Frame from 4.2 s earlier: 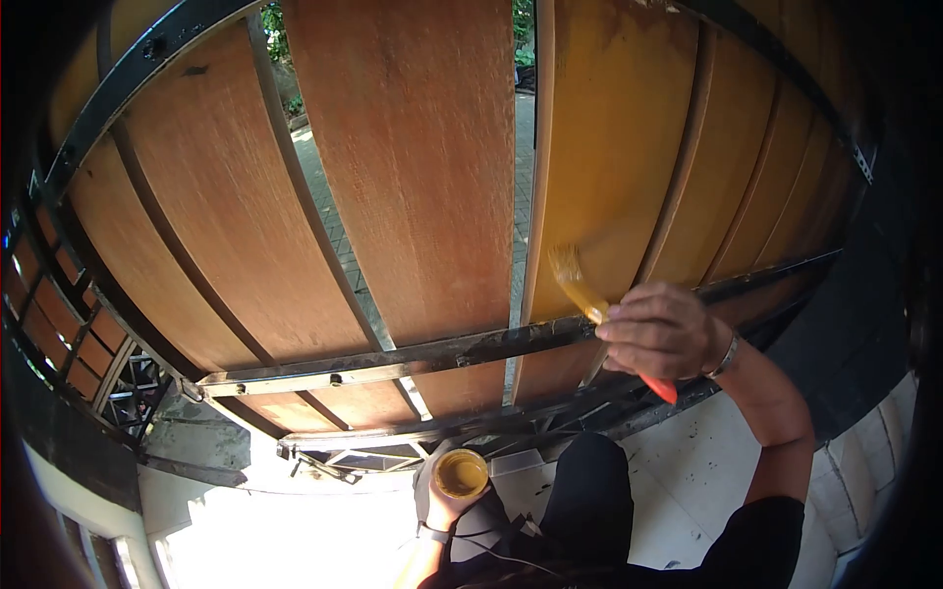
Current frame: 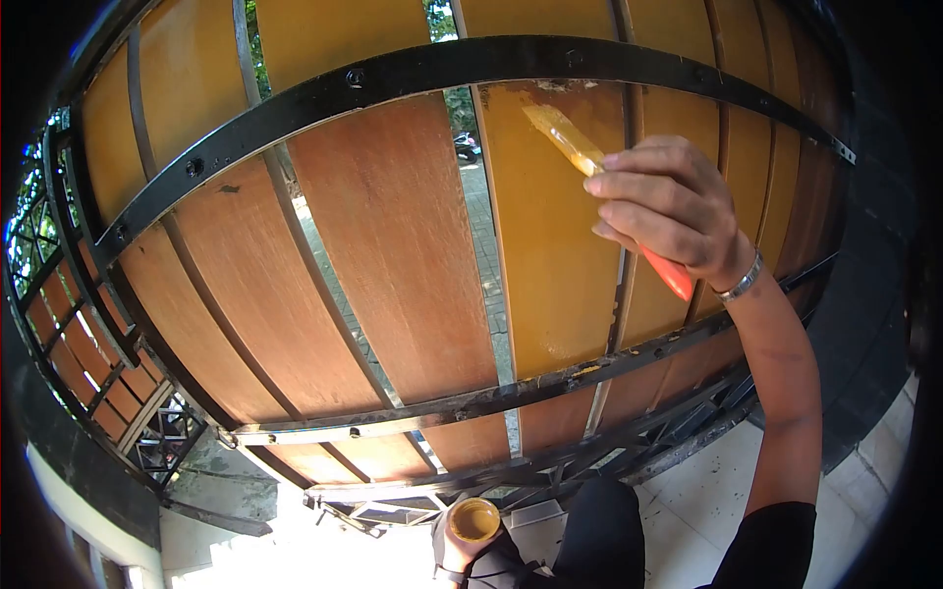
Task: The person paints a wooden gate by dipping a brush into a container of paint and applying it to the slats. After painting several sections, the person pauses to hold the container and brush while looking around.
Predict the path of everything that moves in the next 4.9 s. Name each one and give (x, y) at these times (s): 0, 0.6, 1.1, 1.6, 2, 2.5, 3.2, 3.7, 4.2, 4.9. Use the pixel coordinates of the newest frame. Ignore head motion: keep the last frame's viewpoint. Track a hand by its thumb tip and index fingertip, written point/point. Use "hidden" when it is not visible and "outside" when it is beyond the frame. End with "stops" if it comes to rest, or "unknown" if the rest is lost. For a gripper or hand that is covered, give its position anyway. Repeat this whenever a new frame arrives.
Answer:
paintbrush with red-tipped handle: (607, 184) (635, 184) (629, 206) (561, 467) (525, 477) (563, 452) (606, 437) (668, 188) (666, 170) (676, 213)
small container of yellow paint: hidden hidden (471, 522) (500, 497) (503, 490) (499, 487) (524, 455) (555, 396) (538, 439) (520, 465)
right hand: (595, 236)/(612, 223) (620, 230)/(639, 222) (624, 259)/(639, 247) (564, 480)/(568, 458) (518, 482)/(518, 469) (587, 435)/(578, 437) (644, 434)/(638, 427) (658, 229)/(678, 220) (659, 216)/(678, 203) (663, 254)/(681, 246)

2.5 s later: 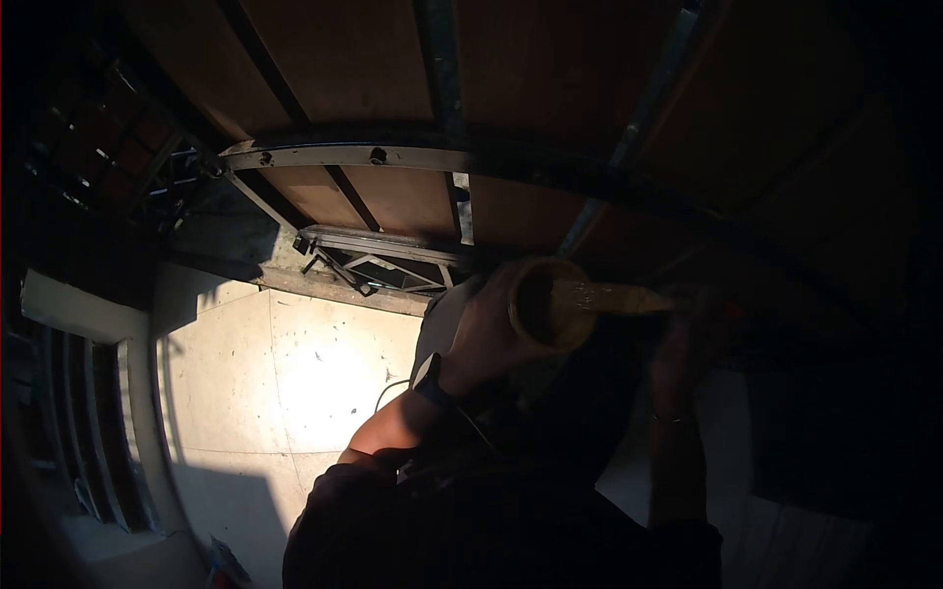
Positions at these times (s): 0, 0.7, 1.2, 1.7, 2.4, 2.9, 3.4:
paintbrush with red-tipped handle: (648, 300) (707, 318) hidden hidden hidden hidden hidden
small container of yellow paint: (551, 305) (604, 278) (718, 230) (653, 273) (604, 293) (594, 296) hidden
left hand: (571, 341)/(552, 264) (629, 324)/(609, 241) (742, 309)/(727, 203) (674, 344)/(665, 245) (628, 354)/(618, 269) (621, 355)/(610, 274) unknown
right hand: (688, 298)/(674, 293) (746, 347)/(740, 332) unknown

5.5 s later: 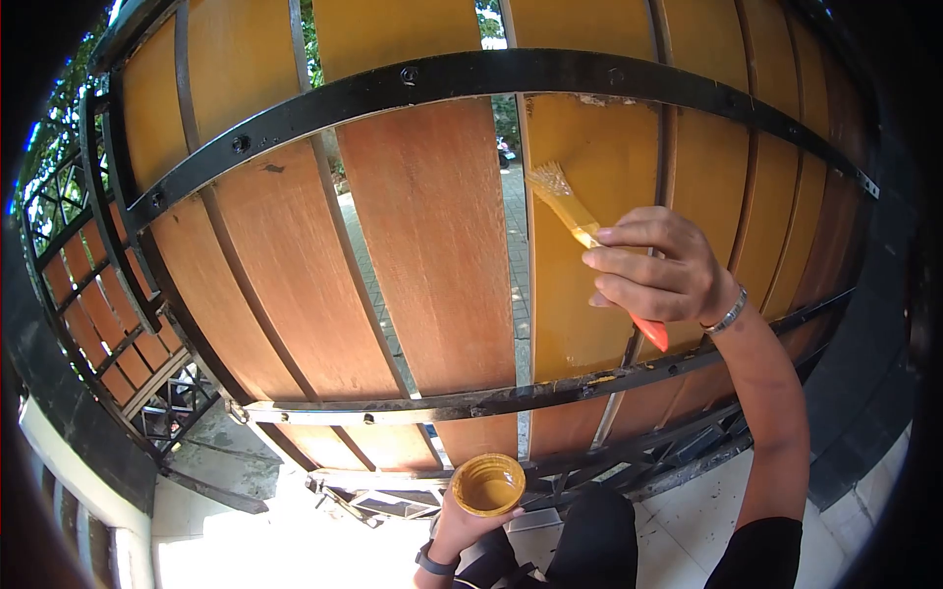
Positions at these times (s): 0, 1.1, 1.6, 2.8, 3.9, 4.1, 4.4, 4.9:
paintbrush with red-tipped handle: (598, 250) (677, 234) (649, 252) hidden hidden hidden hidden hidden
small container of yellow paint: hidden (499, 494) (522, 483) hidden hidden hidden hidden hidden
right hand: (593, 288)/(611, 277) (671, 272)/(687, 262) (646, 295)/(654, 283) unknown

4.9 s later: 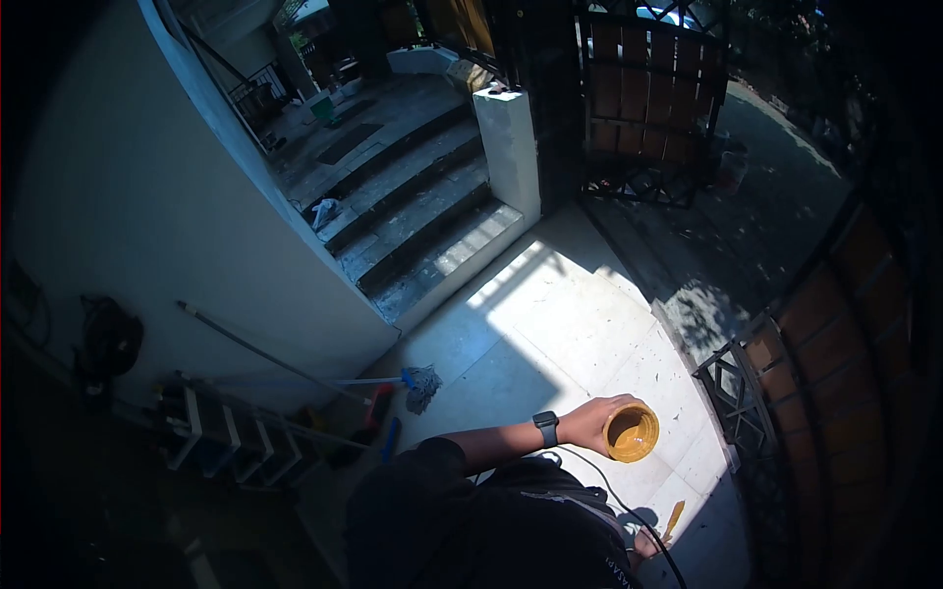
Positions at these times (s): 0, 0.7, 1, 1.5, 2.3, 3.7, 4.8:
paintbrush with red-tipped handle: (666, 533) outside outside (742, 566) (797, 481) (740, 398) (666, 216)
small container of yellow paint: (631, 431) (714, 584) (739, 576) (814, 506) (838, 468) (707, 442) (634, 210)
left hand: (623, 457)/(647, 414) outside/(732, 569) outside/(756, 560) (805, 527)/(825, 490) (837, 483)/(843, 448) (719, 450)/(701, 421) (650, 215)/(619, 199)
right hand: (674, 542)/(677, 530) outside outside (746, 568)/(749, 560) (808, 475)/(796, 473) (745, 386)/(740, 398) (667, 207)/(670, 213)

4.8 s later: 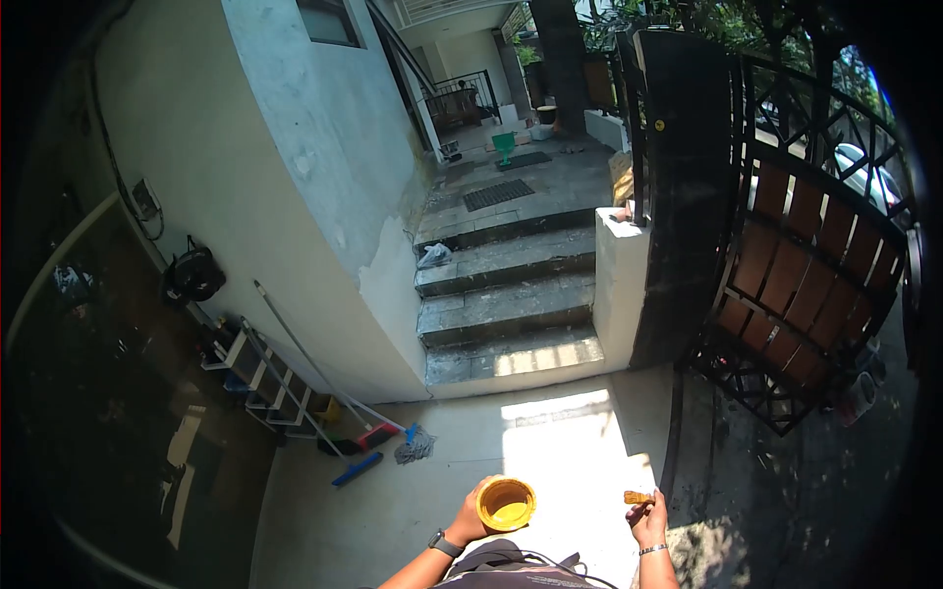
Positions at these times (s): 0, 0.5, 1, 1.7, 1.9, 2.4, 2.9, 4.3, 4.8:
paintbrush with red-tipped handle: (644, 501) (628, 426) (643, 370) (683, 327) stops
small container of yellow paint: (505, 505) (516, 373) (556, 317) (615, 277) (618, 278) (610, 289) stops
left hand: (519, 523)/(506, 483) (529, 389)/(518, 354) (572, 329)/(555, 301) (632, 287)/(609, 264) (634, 287)/(611, 265) (629, 296)/(602, 277) stops
right hand: (658, 489)/(649, 501) (641, 420)/(629, 425) (655, 361)/(651, 367) (691, 317)/(689, 322) (686, 318)/(685, 323) stops

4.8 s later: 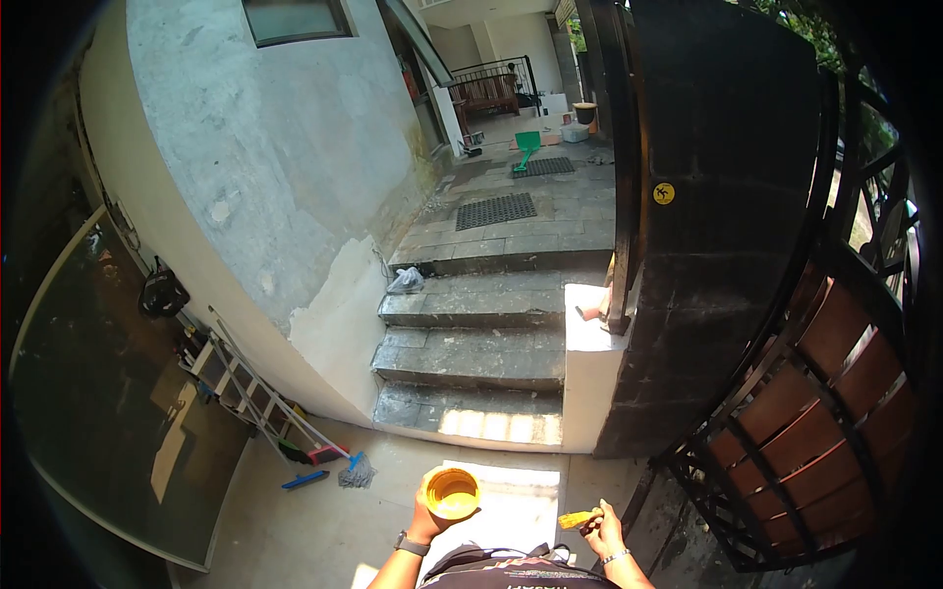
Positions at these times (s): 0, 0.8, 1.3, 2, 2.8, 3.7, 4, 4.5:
paintbrush with red-tipped handle: (588, 517) (589, 519) (588, 520) (527, 508) (322, 493) (196, 554) (190, 586) outside
small container of yellow paint: (451, 495) (458, 493) (459, 495) (377, 496) (257, 547) outside outside hidden
left hand: (477, 508)/(450, 471) (483, 508)/(457, 470) (485, 509)/(459, 470) (402, 507)/(373, 475) (269, 546)/(246, 541) outside outside unknown
right hand: (604, 500)/(597, 512) (605, 503)/(598, 514) (604, 503)/(597, 515) (540, 491)/(534, 503) (317, 478)/(317, 488) (189, 549)/(193, 555) (182, 581)/(188, 588) outside

